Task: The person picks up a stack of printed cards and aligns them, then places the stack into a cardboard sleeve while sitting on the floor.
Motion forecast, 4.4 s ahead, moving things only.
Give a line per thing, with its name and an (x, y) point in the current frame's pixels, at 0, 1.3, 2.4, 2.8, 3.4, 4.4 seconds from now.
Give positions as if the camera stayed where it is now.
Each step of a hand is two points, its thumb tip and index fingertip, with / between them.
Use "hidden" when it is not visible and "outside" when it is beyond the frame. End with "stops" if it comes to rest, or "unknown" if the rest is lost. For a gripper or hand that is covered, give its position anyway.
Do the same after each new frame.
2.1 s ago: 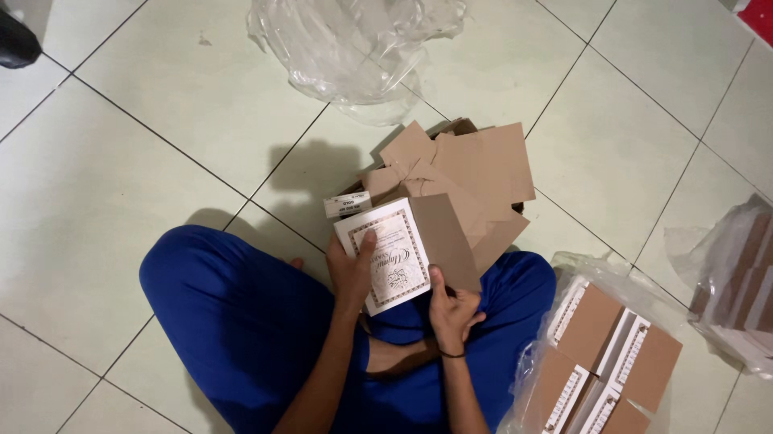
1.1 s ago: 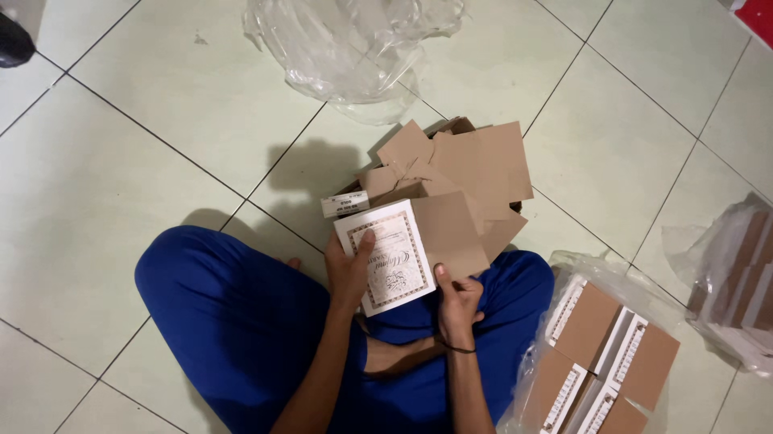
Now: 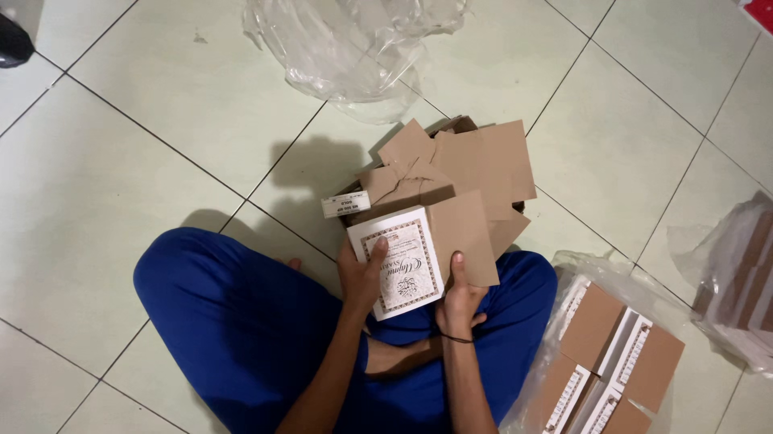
white printed booklet with ornate border: (396, 263) (404, 265) (424, 276) (415, 258) (352, 253) (380, 250)
brown cardboard sleeve: (464, 239) (471, 241) (447, 219) (458, 233) (378, 226) (438, 246)
left hand: (383, 245)/(378, 246) (390, 254)/(383, 250) (413, 297)/(404, 281) (409, 279)/(409, 246) (349, 245)/(344, 242) (363, 252)/(363, 244)
right hand: (461, 258)/(473, 255) (468, 259)/(472, 257) (490, 296)/(430, 285) (454, 278)/(449, 257) (411, 309)/(421, 310) (442, 239)/(435, 252)

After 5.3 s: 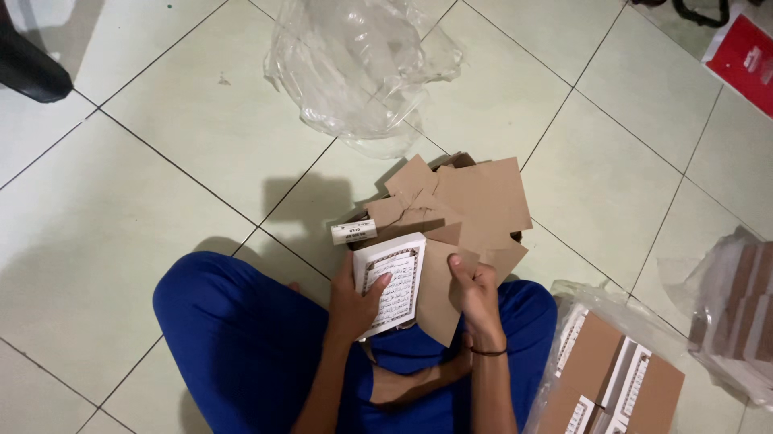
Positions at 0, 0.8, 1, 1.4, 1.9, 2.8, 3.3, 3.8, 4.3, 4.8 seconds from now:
white printed booklet with ornate border: (389, 285) (383, 282) (384, 280) (380, 280) (379, 278) (385, 249) (389, 249) (386, 246) (392, 252) (394, 251)
brown cardboard sleeve: (444, 287) (444, 282) (443, 281) (446, 276) (444, 269) (445, 244) (453, 248) (444, 244) (459, 247) (468, 247)
left hand: (389, 280)/(368, 253) (382, 280)/(366, 261) (384, 279)/(367, 263) (380, 277)/(364, 261) (379, 274)/(362, 261) (389, 242)/(358, 221) (391, 244)/(366, 224) (384, 242)/(367, 230) (392, 247)/(370, 228) (392, 246)/(369, 226)
right hand: (456, 261)/(458, 287) (440, 279)/(442, 295) (444, 271)/(441, 298) (452, 269)/(446, 284) (442, 286)/(443, 314) (447, 258)/(436, 268) (453, 262)/(444, 270) (429, 285)/(430, 290) (447, 275)/(444, 280) (457, 275)/(456, 281)

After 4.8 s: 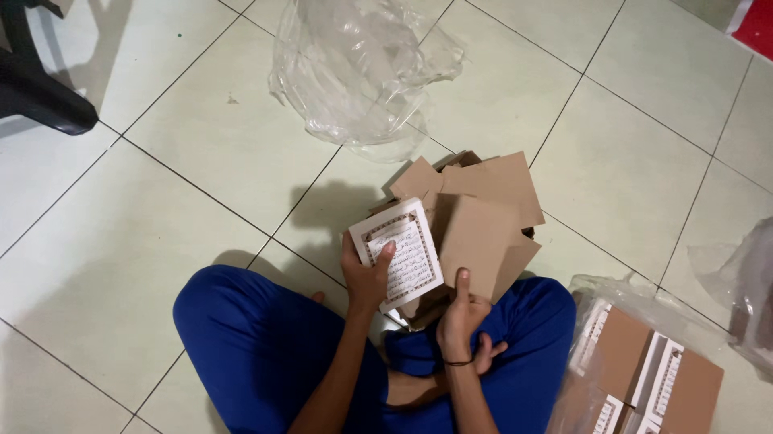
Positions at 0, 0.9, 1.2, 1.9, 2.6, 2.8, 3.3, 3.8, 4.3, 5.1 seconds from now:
white printed booklet with ornate border: (397, 254) (391, 249) (390, 249) (439, 277) (509, 354) (550, 388) outside outside outside outside
brown cardboard sleeve: (476, 246) (491, 233) (481, 231) (447, 223) stops
left hand: (394, 251)/(372, 232) (382, 249)/(363, 239) (380, 248)/(364, 238) (460, 317)/(466, 304) (490, 352)/(486, 336) (540, 391)/(536, 371) outside outside (626, 429)/(631, 425) (632, 422)/(632, 409)
right hand: (465, 275)/(465, 282) (488, 273)/(483, 287) (458, 282)/(437, 308) (465, 318)/(460, 297) (522, 387)/(541, 353) (566, 427)/(591, 391) outside outside outside outside

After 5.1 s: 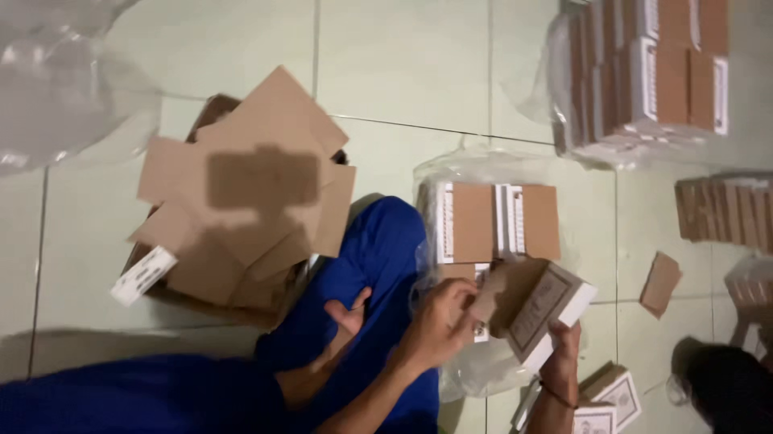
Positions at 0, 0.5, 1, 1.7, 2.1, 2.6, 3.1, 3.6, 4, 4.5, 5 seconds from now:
white printed booklet with ornate border: (550, 313) (266, 266) (218, 269) (226, 274) (218, 283) (218, 291) (213, 299) (205, 291) (203, 296) (205, 301) (178, 288)
brown cardboard sleeve: (510, 293) (294, 239) (270, 240) (294, 250) (288, 261) (295, 264) (295, 263) (291, 240) (294, 238) (292, 251) (252, 213)
left hand: (476, 314)/(476, 296) (276, 287)/(278, 292) (173, 281)/(181, 265) (215, 275)/(190, 268) (204, 283)/(182, 274) (198, 291)/(187, 294) (192, 294)/(178, 313) (179, 291)/(166, 293) (178, 295)/(167, 304) (178, 300)/(170, 308) (155, 301)/(140, 299)
right hand: (552, 327)/(551, 303) (294, 305)/(302, 234) (269, 280)/(262, 234) (284, 233)/(298, 263) (272, 236)/(283, 267) (277, 236)/(282, 256) (272, 241)/(278, 257) (286, 244)/(286, 255) (290, 242)/(290, 253) (278, 253)/(278, 262) (265, 280)/(267, 274)

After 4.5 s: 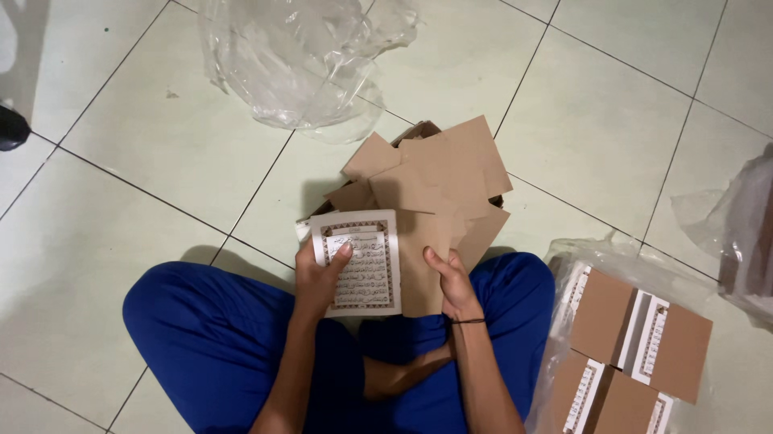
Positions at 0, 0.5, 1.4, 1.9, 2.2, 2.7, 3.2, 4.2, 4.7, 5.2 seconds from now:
white printed booklet with ornate border: (358, 263) (342, 245) (355, 247) (358, 249) (362, 250) (376, 261) (361, 272) (366, 265) (344, 246) (377, 240)
brown cardboard sleeve: (425, 259) (406, 217) (416, 221) (416, 225) (428, 225) (435, 224) (421, 221) (402, 227) (387, 221) (416, 229)
left hand: (357, 248)/(346, 252) (338, 242)/(326, 237) (347, 241)/(336, 240) (349, 246)/(341, 240) (355, 251)/(343, 244) (370, 268)/(354, 258) (360, 292)/(333, 279) (354, 273)/(338, 243) (351, 257)/(341, 264) (377, 272)/(365, 274)
right hand: (426, 251)/(421, 259) (400, 270)/(403, 267) (419, 248)/(414, 244) (417, 255)/(415, 263) (428, 247)/(423, 246) (438, 253)/(429, 259) (421, 254)/(405, 255) (412, 278)/(407, 258) (401, 282)/(412, 287) (390, 288)/(417, 241)

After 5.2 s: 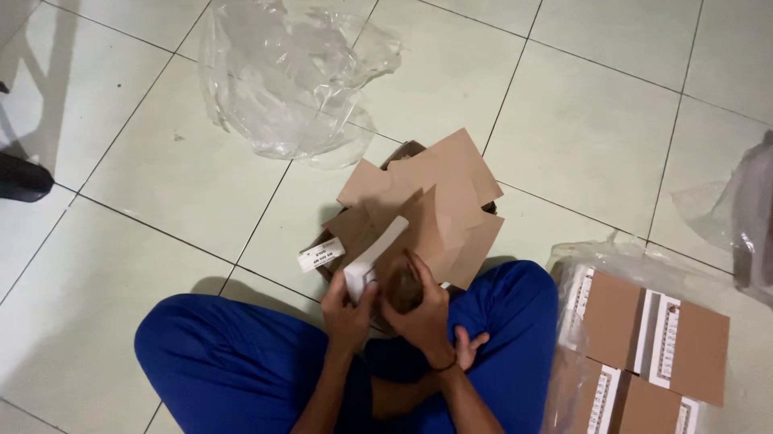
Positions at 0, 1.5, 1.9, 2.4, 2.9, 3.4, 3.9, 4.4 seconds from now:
white printed booklet with ornate border: (372, 258) (334, 275) (341, 275) (343, 276) (349, 275) (358, 284) (361, 283) (358, 289)
brown cardboard sleeve: (408, 244) (372, 238) (391, 239) (401, 240) (411, 240) (421, 273) (427, 269) (427, 274)
left hand: (375, 289)/(363, 291) (338, 269)/(316, 267) (343, 269)/(324, 267) (344, 271)/(322, 265) (345, 276)/(325, 263) (363, 285)/(340, 264) (364, 281)/(339, 255) (361, 287)/(343, 264)
right hand: (386, 303)/(409, 256) (382, 280)/(381, 271) (390, 272)/(396, 275) (397, 272)/(404, 268) (412, 271)/(414, 274) (414, 291)/(421, 276) (415, 276)/(414, 271) (420, 284)/(418, 273)

